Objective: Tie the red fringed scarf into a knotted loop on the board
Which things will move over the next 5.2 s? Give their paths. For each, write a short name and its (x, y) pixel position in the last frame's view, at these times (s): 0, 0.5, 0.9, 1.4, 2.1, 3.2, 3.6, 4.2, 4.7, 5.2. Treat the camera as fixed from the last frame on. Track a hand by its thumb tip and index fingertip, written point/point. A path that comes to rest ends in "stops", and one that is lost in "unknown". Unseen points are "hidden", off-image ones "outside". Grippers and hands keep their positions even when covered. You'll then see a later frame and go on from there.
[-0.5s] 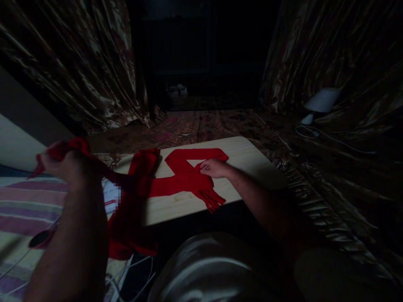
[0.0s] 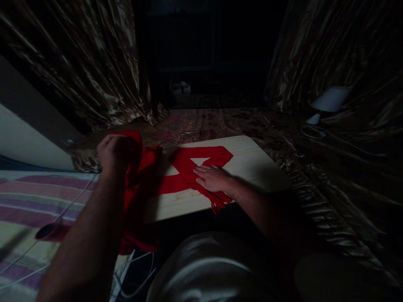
red fringed scarf: (188, 176) (201, 174) (201, 174) (202, 175) (206, 174) stops
right hand: (196, 180)/(192, 171) (214, 176)/(209, 168) (214, 176)/(209, 168) (214, 176)/(209, 168) (250, 152)/(248, 153) (244, 155)/(244, 156) stops

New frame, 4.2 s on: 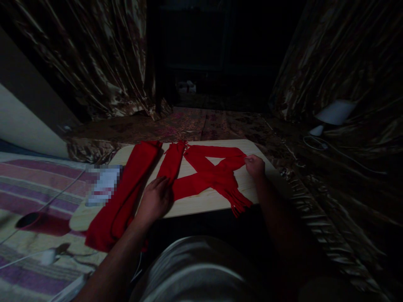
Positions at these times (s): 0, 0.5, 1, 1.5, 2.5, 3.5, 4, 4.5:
left hand: (168, 188)/(171, 179) (169, 188)/(170, 180) (171, 189)/(171, 180) (171, 190)/(171, 181) (169, 190)/(170, 185) (165, 186)/(167, 188) (160, 183)/(168, 180) (166, 188)/(176, 180)
right hand: (246, 159)/(245, 160) (245, 159)/(245, 161) (245, 159)/(244, 161) (245, 159)/(245, 161) (245, 159)/(244, 160) (216, 187)/(209, 178) (174, 218)/(165, 172) (200, 162)/(199, 153)

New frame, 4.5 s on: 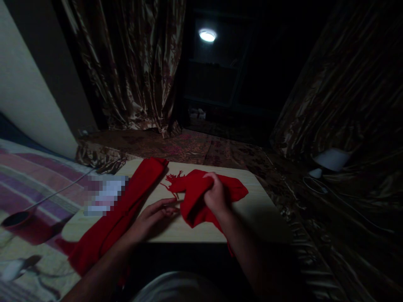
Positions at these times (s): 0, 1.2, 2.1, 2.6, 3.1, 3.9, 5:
red fringed scarf: (205, 195) (222, 197) (228, 190) (226, 185) (221, 188) (213, 185) (202, 181)
left hand: (168, 209)/(177, 201) (201, 201)/(205, 197) (195, 191)/(196, 194) unknown
right hand: (204, 187)/(203, 179) (238, 183)/(238, 180) (215, 200)/(203, 195) (254, 183)/(255, 177) (245, 180)/(244, 184) (226, 190)/(223, 188) (213, 187)/(212, 182)

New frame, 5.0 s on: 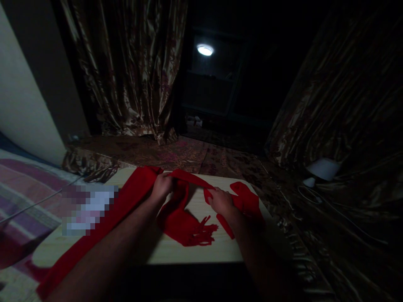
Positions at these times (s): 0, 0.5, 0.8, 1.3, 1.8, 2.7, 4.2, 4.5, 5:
red fringed scarf: (198, 191) (197, 186) (197, 181) (200, 183) (203, 186) (199, 211) (195, 201) (200, 200) (195, 197)
left hand: (178, 177)/(179, 180) (164, 174)/(161, 175) (167, 171)/(165, 170) (182, 227)/(189, 206) (194, 226)/(191, 203) (201, 219)/(206, 203) (192, 217)/(198, 192) (179, 229)/(202, 219) (173, 173)/(175, 155)
right hand: (209, 197)/(208, 191) (228, 198)/(225, 194) (225, 187)/(222, 181) (227, 189)/(223, 185) unknown

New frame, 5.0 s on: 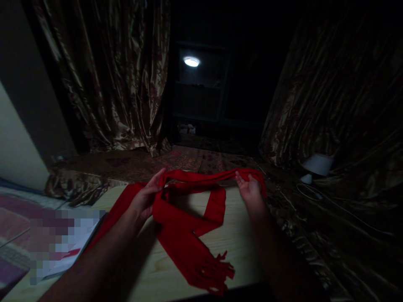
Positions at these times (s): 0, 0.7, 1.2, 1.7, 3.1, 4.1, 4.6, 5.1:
red fringed scarf: (192, 214) (195, 216) (190, 212) (198, 216) (201, 218) (192, 214) (194, 216) (196, 206)
left hand: (165, 190)/(166, 169) (185, 213)/(196, 194) (181, 206)/(176, 209) (192, 232)/(195, 215) (186, 209)/(186, 201) (213, 204)/(209, 210) (208, 194)/(205, 195) (213, 231)/(213, 235)
right hand: (247, 176)/(248, 174) (227, 189)/(228, 185) (233, 183)/(233, 177) (235, 231)/(227, 227) (219, 201)/(215, 198) (211, 213)/(213, 196) (221, 215)/(216, 204) (226, 215)/(216, 203)

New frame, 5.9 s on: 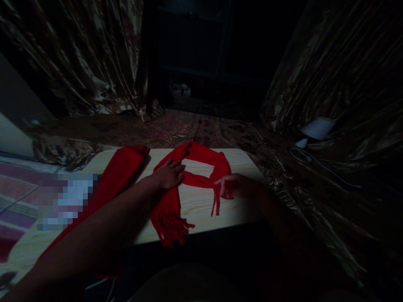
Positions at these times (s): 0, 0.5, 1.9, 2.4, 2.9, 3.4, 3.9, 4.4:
left hand: (184, 174)/(186, 168) (184, 175)/(185, 167) (180, 163)/(179, 160) (181, 163)/(182, 160) (181, 162)/(182, 161) (179, 162)/(183, 161) (178, 164)/(179, 163) (185, 178)/(185, 169)
right hand: (223, 193)/(223, 192) (215, 188)/(212, 183) (184, 174)/(183, 172) (184, 174)/(181, 174) (191, 167)/(189, 164) (191, 156)/(186, 155) (190, 176)/(185, 172) (196, 187)/(203, 174)

